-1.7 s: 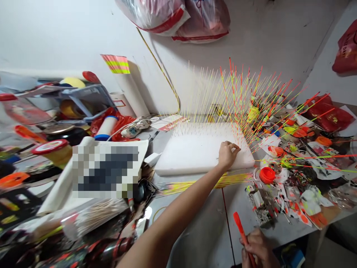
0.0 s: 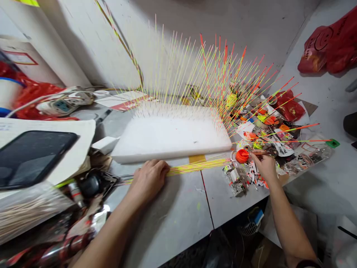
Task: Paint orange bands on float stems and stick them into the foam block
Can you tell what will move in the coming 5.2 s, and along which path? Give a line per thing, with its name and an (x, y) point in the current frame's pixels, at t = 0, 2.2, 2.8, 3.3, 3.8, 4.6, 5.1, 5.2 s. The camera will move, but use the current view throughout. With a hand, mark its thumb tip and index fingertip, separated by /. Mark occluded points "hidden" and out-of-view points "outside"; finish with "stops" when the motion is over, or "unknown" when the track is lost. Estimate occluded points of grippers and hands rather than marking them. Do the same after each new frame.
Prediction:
orange paintbrush: (260, 154) hidden hidden (283, 195) (265, 210) (253, 202) stops
thin striped float stem: (177, 167) (201, 212) (200, 214) (188, 201) (190, 196) (190, 193) stops
left hand: (167, 168)/(167, 172) (171, 221)/(183, 217) (169, 223)/(182, 221) (157, 216)/(168, 214) (174, 204)/(178, 204) (170, 205)/(174, 200) stops

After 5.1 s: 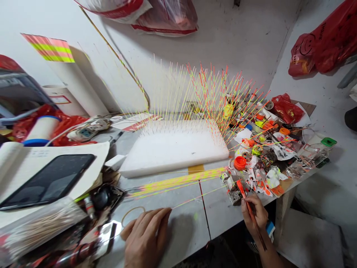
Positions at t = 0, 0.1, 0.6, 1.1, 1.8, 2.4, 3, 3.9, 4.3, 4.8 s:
orange paintbrush: (250, 211) (250, 211) (252, 209) (244, 221) (241, 216) (230, 223) (232, 221) (221, 227) (218, 234) (211, 235)
thin striped float stem: (185, 203) (185, 203) (185, 203) (184, 203) (183, 204) (182, 205) (182, 206) (181, 208) stops
right hand: (245, 202)/(244, 203) (244, 201)/(244, 202) (246, 199)/(246, 199) (239, 210)/(238, 210) (236, 207)/(235, 206) (228, 216)/(225, 216) (228, 213)/(226, 212) (218, 218)/(216, 218) (215, 228)/(212, 228) (207, 226)/(205, 225)

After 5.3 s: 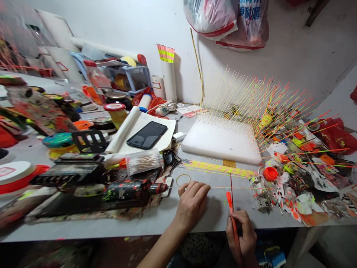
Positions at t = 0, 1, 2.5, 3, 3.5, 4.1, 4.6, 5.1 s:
orange paintbrush: (234, 226) (228, 229) (222, 226) (218, 225) (217, 228) (207, 227) (207, 230) (196, 229)
thin striped float stem: (218, 188) (215, 189) (212, 188) (210, 189) (211, 190) (210, 190) (210, 190) (203, 190)
left hand: (205, 190)/(210, 190) (201, 189)/(207, 190) (194, 190)/(199, 189) (193, 191)/(199, 190) (193, 191)/(199, 191) (191, 191)/(198, 191) (192, 191)/(199, 191) (178, 192)/(186, 190)
right hand: (233, 220)/(231, 217) (226, 224)/(222, 223) (220, 221)/(218, 217) (216, 218)/(213, 214) (216, 223)/(214, 218) (207, 218)/(203, 215) (206, 225)/(203, 221) (196, 223)/(193, 218)

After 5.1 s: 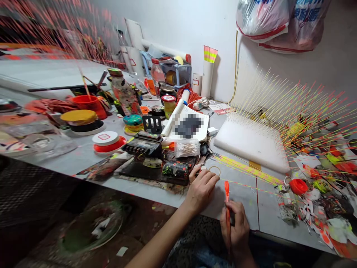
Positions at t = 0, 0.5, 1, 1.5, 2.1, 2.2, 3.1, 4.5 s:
orange paintbrush: (228, 216) (227, 214) (222, 216) (218, 212) (218, 216) (218, 220) (267, 233) (270, 227)
thin striped float stem: (235, 183) (233, 183) (233, 183) (232, 183) (233, 184) (234, 184) (235, 158) (234, 161)
left hand: (214, 180)/(220, 180) (214, 180)/(220, 180) (210, 180)/(217, 179) (208, 180)/(215, 178) (207, 180)/(215, 177) (208, 179)/(215, 177) (244, 187)/(237, 183) (245, 187)/(237, 186)
right hand: (227, 210)/(225, 205) (226, 208)/(224, 204) (221, 212)/(219, 207) (217, 206)/(215, 201) (219, 214)/(216, 209) (218, 220)/(215, 216) (264, 233)/(266, 230) (265, 224)/(265, 221)

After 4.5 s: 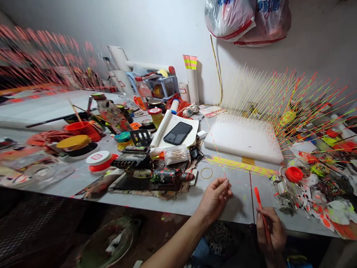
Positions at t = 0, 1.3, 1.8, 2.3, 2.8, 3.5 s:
orange paintbrush: (264, 220) (269, 211) (276, 220) (274, 223) (323, 220) (317, 177)
thin striped float stem: (220, 160) (275, 111) hidden hidden hidden hidden
left hand: (230, 184)/(226, 184) (269, 151)/(269, 152) (255, 153)/(256, 153) (230, 156)/(232, 159) (233, 161)/(233, 164) (233, 162)/(234, 164)
right hand: (259, 217)/(259, 214) (269, 215)/(269, 211) (271, 216)/(271, 214) (269, 215)/(268, 212) (309, 206)/(309, 203) (304, 169)/(301, 174)

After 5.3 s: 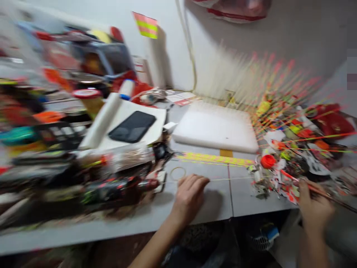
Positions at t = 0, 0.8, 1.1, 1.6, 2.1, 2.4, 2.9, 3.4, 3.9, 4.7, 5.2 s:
orange paintbrush: (315, 191) (275, 209) (273, 207) (271, 207) (272, 207) (274, 207) (268, 213) (262, 208) (263, 208) (255, 208) (256, 209)
left hand: (204, 183)/(212, 184) (207, 179)/(213, 178) (211, 179)/(214, 178) (213, 179)/(213, 178) (211, 180)/(213, 179) (211, 179)/(213, 178) (205, 179)/(208, 177) (201, 179)/(204, 178) stops
right hand: (303, 186)/(303, 188) (271, 200)/(270, 199) (270, 198)/(270, 197) (268, 196)/(267, 195) (269, 196)/(268, 195) (271, 196)/(270, 195) (265, 204)/(264, 202) (260, 199)/(259, 197) (262, 198)/(260, 196) (253, 200)/(251, 198) (253, 200)/(252, 199)

